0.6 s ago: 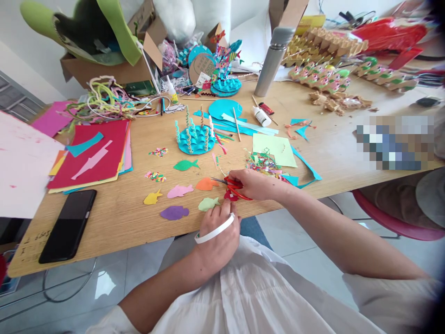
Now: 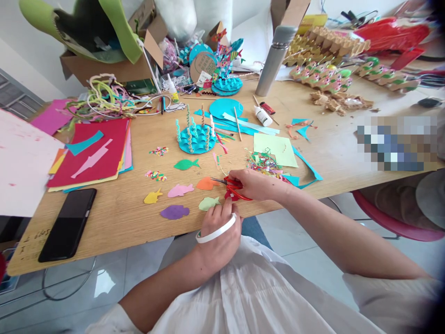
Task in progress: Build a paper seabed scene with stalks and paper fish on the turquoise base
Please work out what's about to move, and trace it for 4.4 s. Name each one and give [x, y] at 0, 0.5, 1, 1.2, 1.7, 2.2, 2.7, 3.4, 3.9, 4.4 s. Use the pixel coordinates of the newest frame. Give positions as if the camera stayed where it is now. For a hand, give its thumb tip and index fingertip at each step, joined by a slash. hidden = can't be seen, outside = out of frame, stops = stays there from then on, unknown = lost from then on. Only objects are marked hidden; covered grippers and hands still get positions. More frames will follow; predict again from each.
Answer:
red-handled scissors: [232, 186] [231, 187] [232, 185] [237, 181] [238, 189] [247, 185] [232, 218] [247, 220] [245, 234] [246, 238]
white tape roll: [216, 229] [216, 229] [222, 227] [222, 227] [215, 226] [197, 224] [199, 224] [206, 236] [203, 224] [205, 223]
left hand: [236, 216]/[234, 207] [233, 216]/[235, 206] [236, 217]/[239, 202] [237, 218]/[240, 204] [238, 221]/[238, 207] [224, 237]/[215, 191] [229, 237]/[212, 189] [217, 221]/[217, 223] [213, 212]/[209, 217] [218, 215]/[214, 218]
right hand: [234, 190]/[235, 189] [233, 189]/[236, 189] [233, 186]/[237, 187] [236, 185]/[241, 185] [238, 191]/[243, 194] [234, 195]/[238, 192] [232, 222]/[226, 222] [226, 223]/[231, 223] [229, 244]/[251, 243] [227, 249]/[255, 247]

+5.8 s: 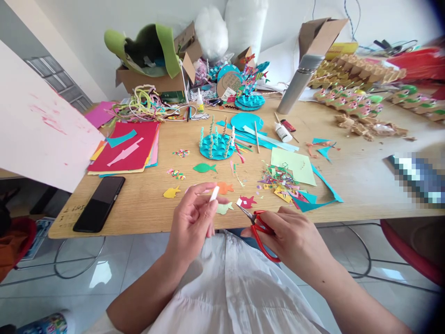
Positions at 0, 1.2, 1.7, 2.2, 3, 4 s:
red-handled scissors: [259, 228] [261, 211] [242, 197] [228, 195] [225, 197] [224, 198]
white tape roll: [211, 199] [196, 189] [192, 188] [193, 213] [198, 212] [200, 211]
small white tape piece: [239, 202] [225, 208] [225, 202] hidden hidden hidden
left hand: [219, 203]/[218, 191] [220, 208]/[221, 213] [217, 208]/[220, 202] [220, 229]/[224, 216] [225, 231]/[225, 218] [225, 228]/[224, 213]
right hand: [252, 223]/[268, 235] [237, 219]/[245, 216] [228, 202]/[234, 200] [226, 202]/[230, 200] stops

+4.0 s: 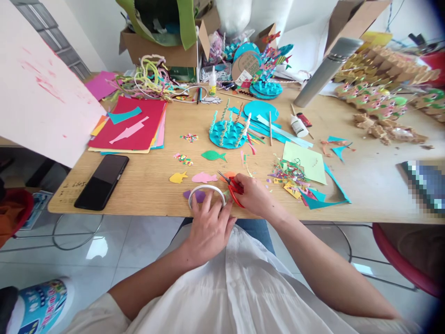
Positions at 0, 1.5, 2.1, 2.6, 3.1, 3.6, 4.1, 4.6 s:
red-handled scissors: [233, 187] [236, 189] [249, 189] [247, 204] [260, 206] [262, 229] [255, 232] [253, 231]
white tape roll: [207, 199] [212, 201] [211, 195] [214, 205] [222, 219] [219, 215] hidden hidden
left hand: [233, 218]/[233, 202] [237, 222]/[234, 210] [219, 220]/[238, 201] [227, 223]/[228, 188] [236, 218]/[233, 212] [228, 208]/[222, 212] [228, 209]/[223, 212] [228, 210]/[224, 215]
right hand: [233, 191]/[236, 192] [236, 191]/[241, 194] [236, 190]/[242, 189] [244, 205]/[245, 208] [248, 209]/[247, 204] [243, 230]/[259, 229] [233, 237]/[261, 235] [232, 237]/[259, 237]

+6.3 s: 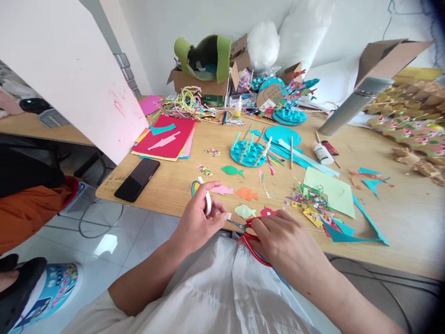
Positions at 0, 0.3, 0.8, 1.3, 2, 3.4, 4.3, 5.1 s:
red-handled scissors: [250, 238] [253, 249] [240, 210] [227, 199] [235, 187] [206, 195] stops
white tape roll: [201, 194] [194, 191] [194, 195] [189, 195] [183, 200] [186, 213] [187, 215] [191, 212]
small white tape piece: [229, 216] [224, 207] [226, 212] [220, 205] [224, 199] hidden hidden hidden
left hand: [229, 214]/[221, 186] [225, 206]/[214, 183] [222, 211]/[219, 189] [215, 209]/[212, 188] [195, 214]/[211, 205] [211, 225]/[216, 212] stops
right hand: [248, 226]/[260, 240] [241, 243]/[255, 243] [236, 210]/[234, 211] [224, 203]/[226, 203] [227, 199]/[231, 193] [213, 201]/[212, 197] stops

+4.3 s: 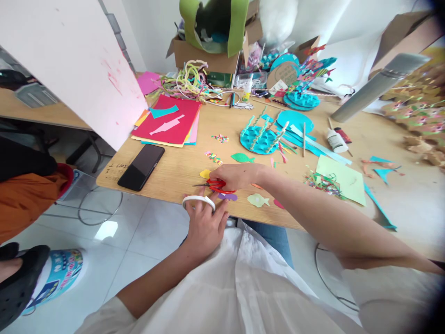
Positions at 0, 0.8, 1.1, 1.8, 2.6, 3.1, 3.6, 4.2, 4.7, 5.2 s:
red-handled scissors: [216, 186] [217, 183] [224, 180] [233, 189] [282, 197] [281, 205] [292, 211] [295, 238] [288, 243] [285, 242]
white tape roll: [199, 204] [203, 202] [203, 202] [202, 201] [233, 211] [243, 216] [255, 232] [246, 222] [246, 216] [248, 217]
left hand: [225, 213]/[229, 201] [227, 214]/[229, 201] [227, 214]/[230, 202] [227, 214]/[231, 201] [256, 245]/[267, 234] [270, 255]/[281, 239] [266, 221]/[265, 217] [260, 210]/[250, 212] [260, 213]/[250, 204] [262, 215]/[253, 206]
right hand: [224, 190]/[221, 189] [224, 188]/[223, 186] [228, 186]/[229, 186] [233, 193]/[235, 194] [263, 204]/[264, 200] [266, 206]/[270, 206] [273, 212]/[282, 212] [278, 242]/[303, 244] [270, 248]/[301, 250] [268, 247]/[293, 248]

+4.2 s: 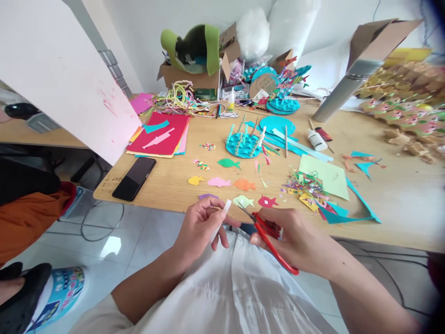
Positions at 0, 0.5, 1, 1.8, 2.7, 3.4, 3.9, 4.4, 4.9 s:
red-handled scissors: [265, 232] [261, 238] [259, 238] [256, 237] [259, 229] [255, 241] [251, 201] [266, 183] [252, 173]
white tape roll: [220, 221] [221, 215] [222, 216] [222, 215] [218, 211] [205, 199] [204, 196] [195, 185] [189, 188]
small white tape piece: hidden hidden [233, 209] [232, 208] [235, 202] [224, 214] [226, 204] [242, 188] hidden
left hand: [230, 208]/[225, 212] [230, 210]/[226, 204] [232, 212]/[229, 206] [232, 212]/[229, 206] [224, 206]/[222, 201] [224, 210]/[221, 216] [225, 204]/[224, 208] [216, 199]/[216, 181] [216, 194]/[239, 181]
right hand: [250, 237]/[273, 238] [245, 244]/[273, 243] [243, 243]/[267, 243] [239, 239]/[261, 243] [247, 227]/[265, 235] [243, 240]/[260, 239] [227, 206]/[238, 204] [242, 189]/[253, 187] [255, 183]/[253, 179]

